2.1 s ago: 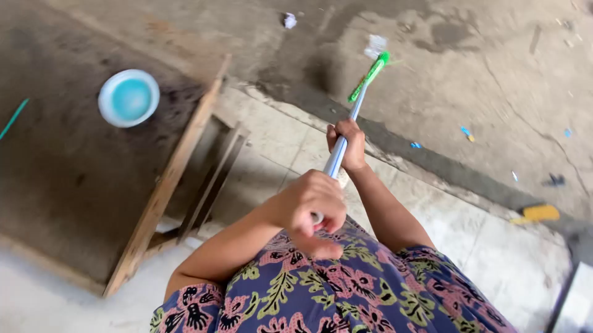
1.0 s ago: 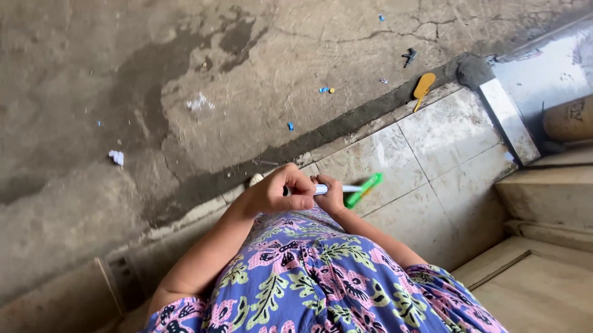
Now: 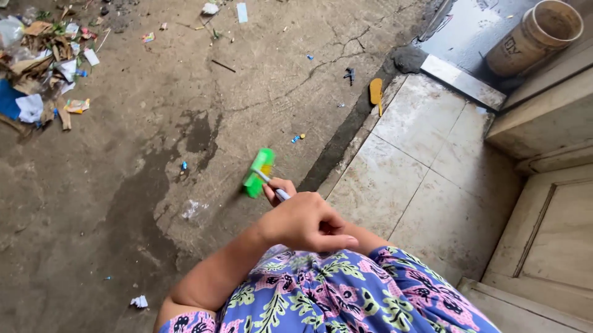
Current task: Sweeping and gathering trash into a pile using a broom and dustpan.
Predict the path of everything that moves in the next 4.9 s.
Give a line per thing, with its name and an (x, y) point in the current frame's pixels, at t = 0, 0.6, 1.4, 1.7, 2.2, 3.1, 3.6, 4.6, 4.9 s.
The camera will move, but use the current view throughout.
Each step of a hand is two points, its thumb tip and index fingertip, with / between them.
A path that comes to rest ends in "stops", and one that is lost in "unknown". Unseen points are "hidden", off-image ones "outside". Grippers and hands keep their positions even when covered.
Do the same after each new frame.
broom with green head: (271, 183) (363, 106) (330, 37) outside outside outside outside outside outside
pale blue rectangular wrapper: (242, 12) (242, 12) (242, 12) (242, 12) (242, 12) (242, 12) (242, 12) (242, 12) outside
left hand: (350, 244)/(331, 237) (366, 118)/(349, 129) (300, 8)/(294, 27) outside outside outside outside outside outside
right hand: (269, 192)/(270, 184) (331, 129)/(335, 130) (314, 80)/(312, 76) (255, 49)/(258, 48) (272, 38)/(277, 36) outside outside outside outside

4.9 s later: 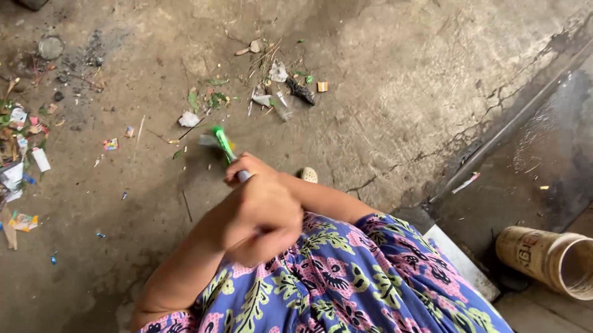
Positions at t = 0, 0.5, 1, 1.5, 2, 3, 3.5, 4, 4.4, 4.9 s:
broom with green head: (233, 159) (335, 92) (302, 44) outside outside outside outside outside outside outside
pale blue rectangular wrapper: (208, 141) (171, 165) stops
crumpled black wrapper: (300, 91) (300, 91) (192, 42) (151, 148) stops
left hand: (287, 239)/(275, 239) (330, 109)/(326, 128) (286, 42)/(285, 73) outside outside outside outside outside outside outside
right hand: (234, 188)/(236, 183) (308, 119)/(316, 116) (276, 97)/(274, 91) (192, 65)/(199, 61) (250, 23)/(260, 19) outside outside outside outside outside

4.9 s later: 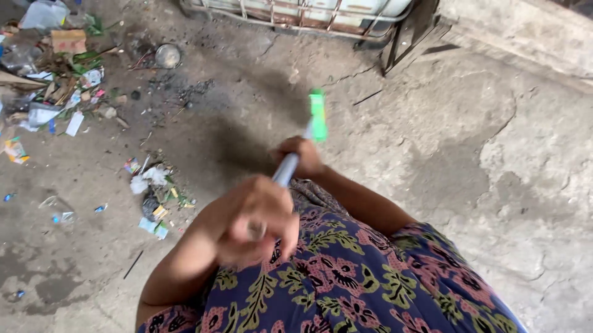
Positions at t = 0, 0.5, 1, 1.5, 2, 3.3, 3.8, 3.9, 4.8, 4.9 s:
broom with green head: (302, 143) (293, 109) (222, 112) (31, 131) (96, 88) (41, 150) (152, 231) (145, 227) outside outside
pale blue rectangular wrapper: (153, 228) (153, 228) (153, 228) (153, 228) (153, 228) (153, 228) (153, 228) (153, 228) outside (69, 188)
crumpled black wrapper: (150, 205) (150, 205) (150, 205) (150, 205) (150, 205) (150, 205) (150, 205) (150, 205) outside (26, 272)
left hand: (276, 244)/(277, 252) (304, 130)/(282, 153) (149, 154)/(175, 165) (34, 225)/(64, 210) (9, 104)/(48, 128) outside (160, 255)/(187, 252) (173, 262)/(196, 250) outside outside
right hand: (277, 162)/(278, 156) (275, 144)/(275, 138) (221, 135)/(233, 135) (89, 158)/(106, 153) (137, 115)/(145, 116) (144, 185)/(148, 183) (206, 217)/(204, 221) (195, 217)/(190, 217) (137, 313)/(131, 298) outside

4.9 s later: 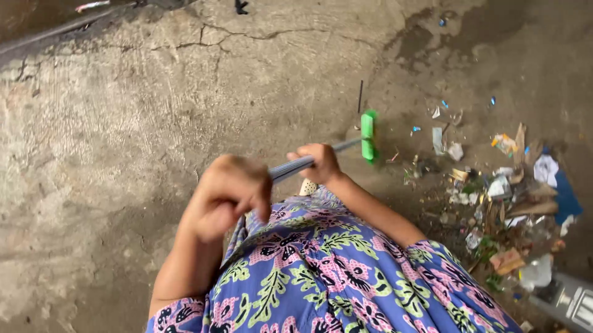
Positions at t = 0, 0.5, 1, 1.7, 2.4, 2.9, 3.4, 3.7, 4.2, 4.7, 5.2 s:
broom with green head: (326, 153) (265, 80) outside outside outside outside outside outside outside outside outside
small black plastic piece: (241, 7) (241, 7) (241, 7) outside (536, 108) stops
left hand: (233, 214)/(250, 219) (194, 67)/(202, 96) outside outside outside outside outside outside outside outside outside
right hand: (290, 158)/(310, 165) (252, 111)/(259, 104) outside/(173, 2) outside outside outside outside outside outside outside outside

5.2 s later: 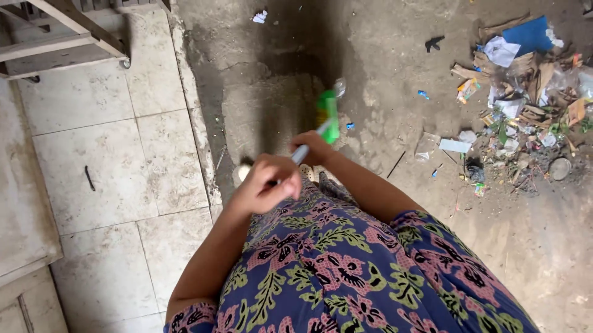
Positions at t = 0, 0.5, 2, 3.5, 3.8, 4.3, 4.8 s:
broom with green head: (310, 141) (164, 53) outside outside outside outside outside
small black plastic piece: (434, 43) (434, 43) (434, 43) outside outside stops
left hand: (293, 178)/(293, 191) (107, 151)/(125, 137) outside outside outside outside outside
right hand: (292, 156)/(300, 153) (153, 102)/(176, 101) outside outside outside outside outside

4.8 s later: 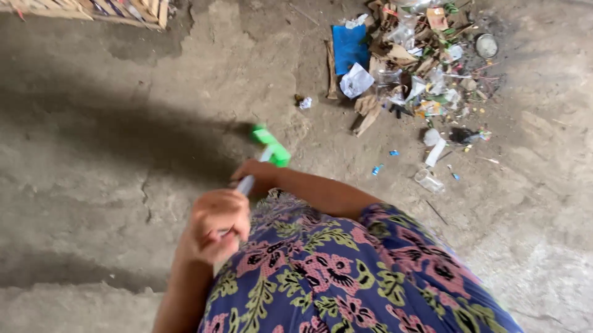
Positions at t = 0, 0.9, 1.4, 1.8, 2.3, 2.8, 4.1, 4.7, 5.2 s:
broom with green head: (257, 167) outside outside outside outside outside outside outside outside
blue plastic sheet: (350, 47) (350, 47) (350, 47) outside outside outside outside outside outside
small crumpled white paper: (305, 103) (305, 103) (305, 103) (305, 103) (305, 103) (305, 103) outside outside outside
left hand: (244, 241)/(238, 237) outside/(206, 11) outside outside outside outside outside outside outside
right hand: (245, 195)/(244, 189) (223, 51)/(234, 51) outside outside outside outside outside outside outside

